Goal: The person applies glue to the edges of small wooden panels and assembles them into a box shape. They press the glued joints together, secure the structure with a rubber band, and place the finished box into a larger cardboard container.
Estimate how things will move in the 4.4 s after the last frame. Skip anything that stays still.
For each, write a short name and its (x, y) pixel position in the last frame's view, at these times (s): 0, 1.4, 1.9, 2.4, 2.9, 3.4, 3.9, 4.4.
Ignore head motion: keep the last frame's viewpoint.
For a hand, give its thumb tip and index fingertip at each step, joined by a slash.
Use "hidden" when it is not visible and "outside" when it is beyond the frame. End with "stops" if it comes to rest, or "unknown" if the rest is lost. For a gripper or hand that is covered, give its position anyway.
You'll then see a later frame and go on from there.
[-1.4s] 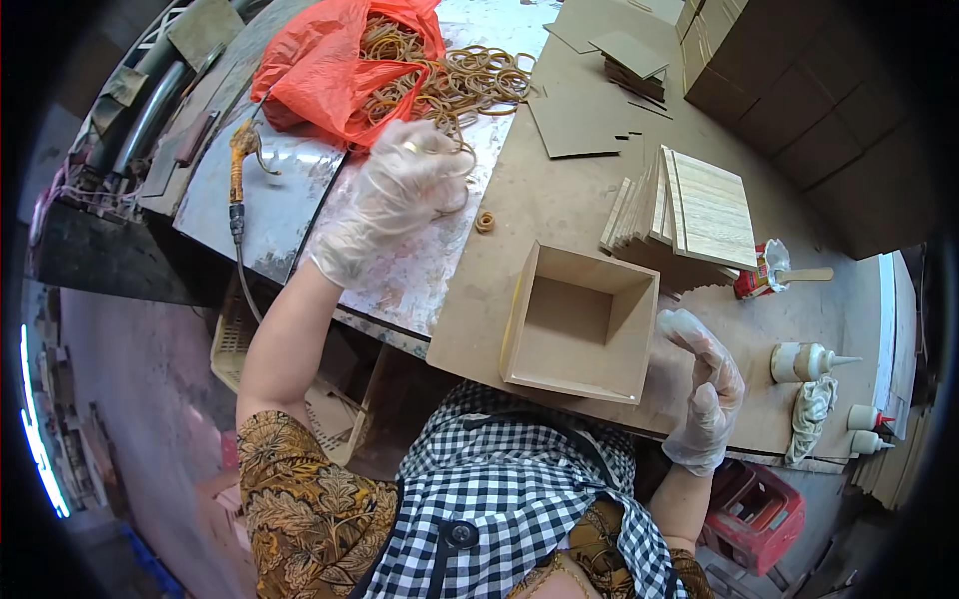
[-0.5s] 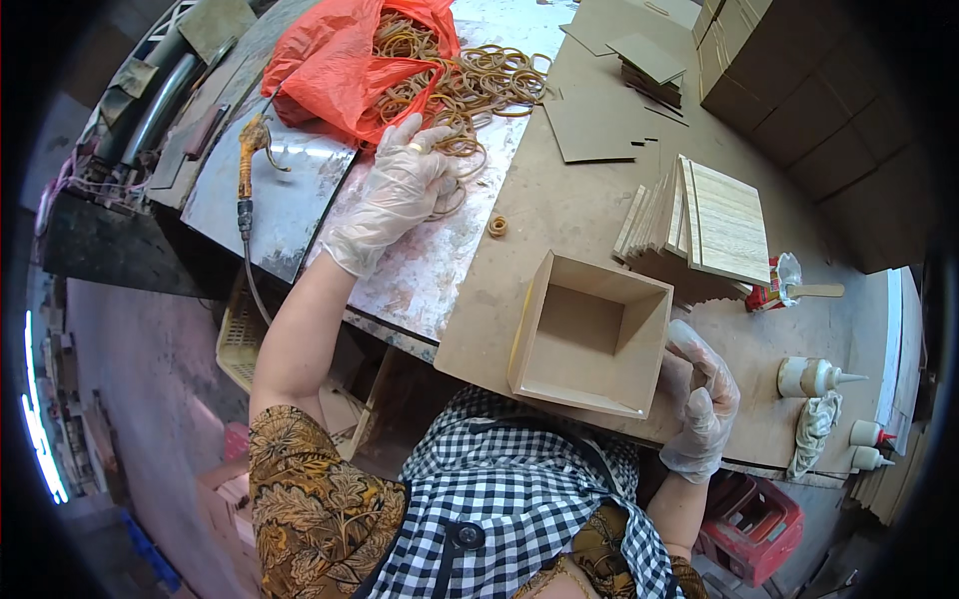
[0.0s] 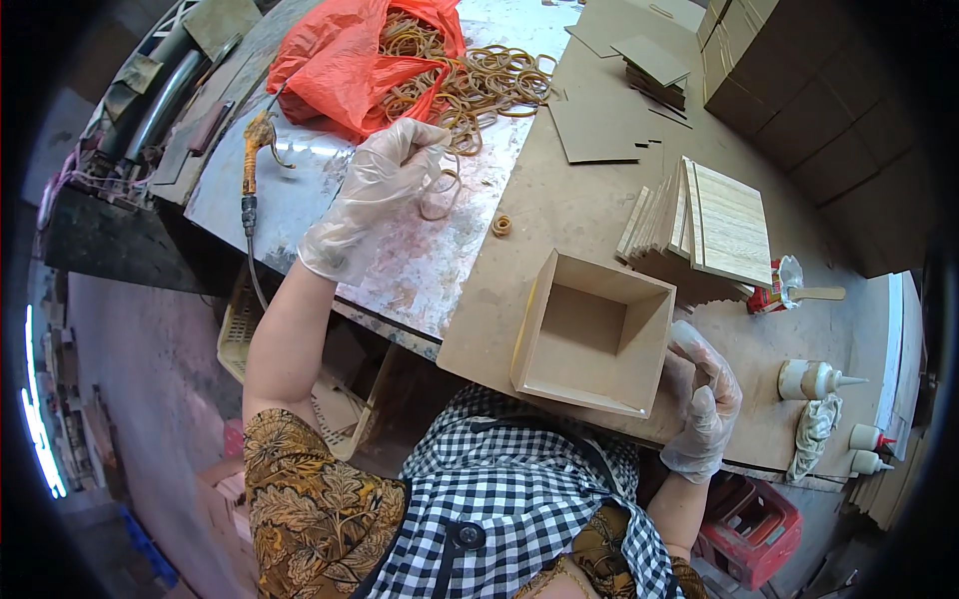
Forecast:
tan rubber band: (451, 160) (446, 162) (640, 345) (686, 388) (588, 358) (578, 373) (593, 322) (602, 267)
left hand: (439, 154)/(443, 154) (444, 170)/(432, 180) (597, 332)/(585, 329) (671, 483)/(736, 378) (399, 286)/(358, 209) (496, 307)/(512, 230) (524, 281)/(542, 201) (540, 260)/(562, 206)
right hand: (698, 398)/(692, 341) (740, 409)/(725, 359) (590, 400)/(627, 302) (706, 314)/(725, 314) (719, 342)/(737, 306) (663, 375)/(700, 297) (661, 347)/(670, 277) (671, 300)/(667, 286)

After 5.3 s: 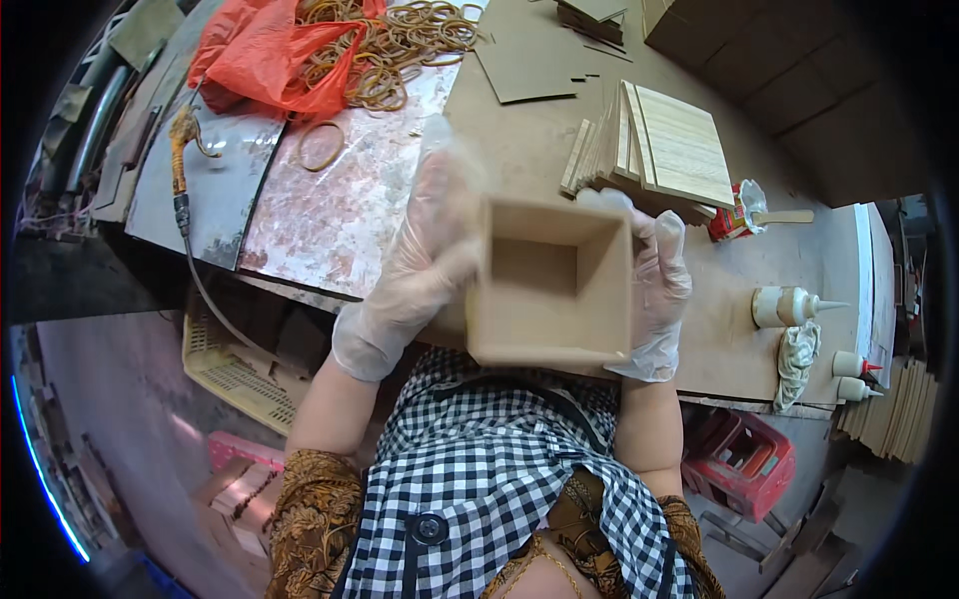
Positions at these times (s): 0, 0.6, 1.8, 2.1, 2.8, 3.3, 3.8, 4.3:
open wooden box: (551, 282) (527, 292) (517, 281) (517, 281) (707, 247) (803, 82) (689, 66) (690, 62)
tan rubber band: hidden hidden hidden hidden hidden (798, 89) (686, 74) (687, 70)
left hand: (486, 253)/(442, 156) (393, 196)/(465, 163) (443, 339)/(500, 288) (430, 339)/(491, 284) (366, 284)/(367, 229) (428, 267)/(429, 236) (425, 275)/(435, 242) (429, 277)/(443, 243)
right hand: (663, 224)/(624, 210) (593, 305)/(612, 208) (529, 358)/(533, 306) (533, 356)/(548, 308) (744, 348)/(756, 351) (827, 125)/(833, 104) (707, 95)/(716, 80) (704, 92)/(714, 82)

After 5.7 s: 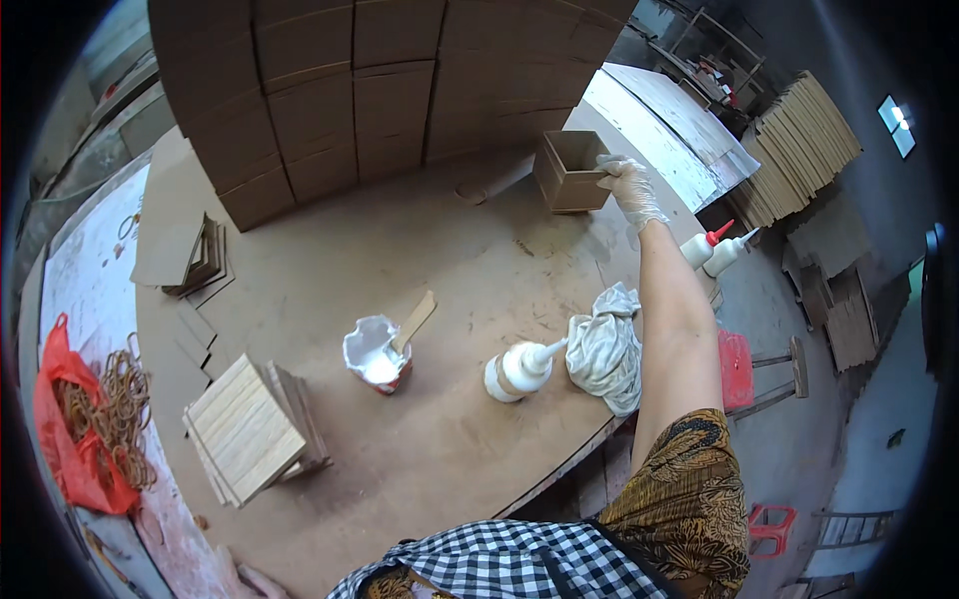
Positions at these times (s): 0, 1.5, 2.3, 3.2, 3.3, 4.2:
open wooden box: (572, 169) (568, 143) (561, 141) (526, 181) stops
left hand: (239, 567)/(222, 551) (240, 566)/(222, 546) (240, 569)/(224, 549) (256, 566)/(232, 553) (244, 562)/(219, 551) (209, 402)/(164, 325)
right hand: (599, 185)/(595, 168) (596, 160)/(596, 139) (594, 155)/(593, 140) (685, 194)/(676, 172) (726, 247)/(718, 220) (411, 502)/(394, 497)

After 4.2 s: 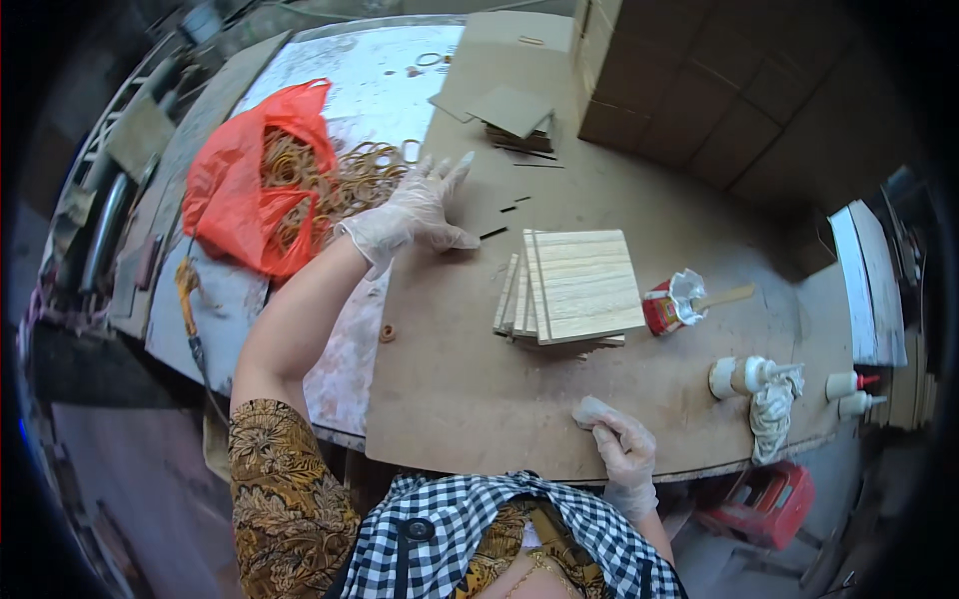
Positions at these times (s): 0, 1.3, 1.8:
left hand: (468, 245)/(465, 157) (534, 335)/(594, 211) (538, 329)/(604, 212)
right hand: (601, 429)/(596, 416) (606, 292)/(620, 260) (613, 293)/(629, 256)

